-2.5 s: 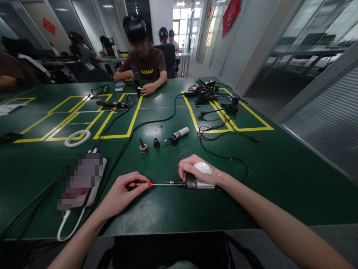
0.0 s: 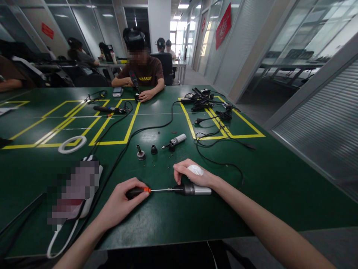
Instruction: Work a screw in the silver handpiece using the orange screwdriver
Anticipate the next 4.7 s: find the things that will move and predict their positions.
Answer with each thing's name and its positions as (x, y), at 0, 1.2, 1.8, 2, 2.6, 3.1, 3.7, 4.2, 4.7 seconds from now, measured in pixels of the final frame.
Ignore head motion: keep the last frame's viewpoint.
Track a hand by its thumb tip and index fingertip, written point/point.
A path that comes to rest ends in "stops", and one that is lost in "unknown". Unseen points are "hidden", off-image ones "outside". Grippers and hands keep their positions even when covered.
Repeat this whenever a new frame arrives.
left hand: (148, 192)/(148, 194) (147, 198)/(149, 196) stops
right hand: (172, 166)/(178, 184) (169, 173)/(180, 188) (170, 173)/(179, 187) (170, 173)/(179, 188) (170, 173)/(179, 187) (170, 173)/(179, 188) (169, 173)/(179, 187) (169, 173)/(179, 187) (171, 170)/(179, 186)

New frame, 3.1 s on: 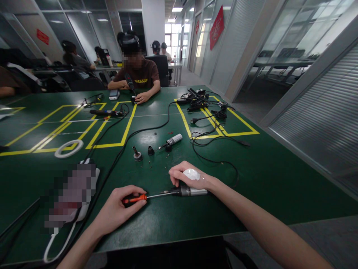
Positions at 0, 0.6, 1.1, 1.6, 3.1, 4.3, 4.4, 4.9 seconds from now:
right hand: (166, 173)/(176, 187) (165, 173)/(176, 186) (165, 173)/(176, 187) (167, 170)/(176, 185) (180, 152)/(181, 172) (172, 161)/(177, 180) stops

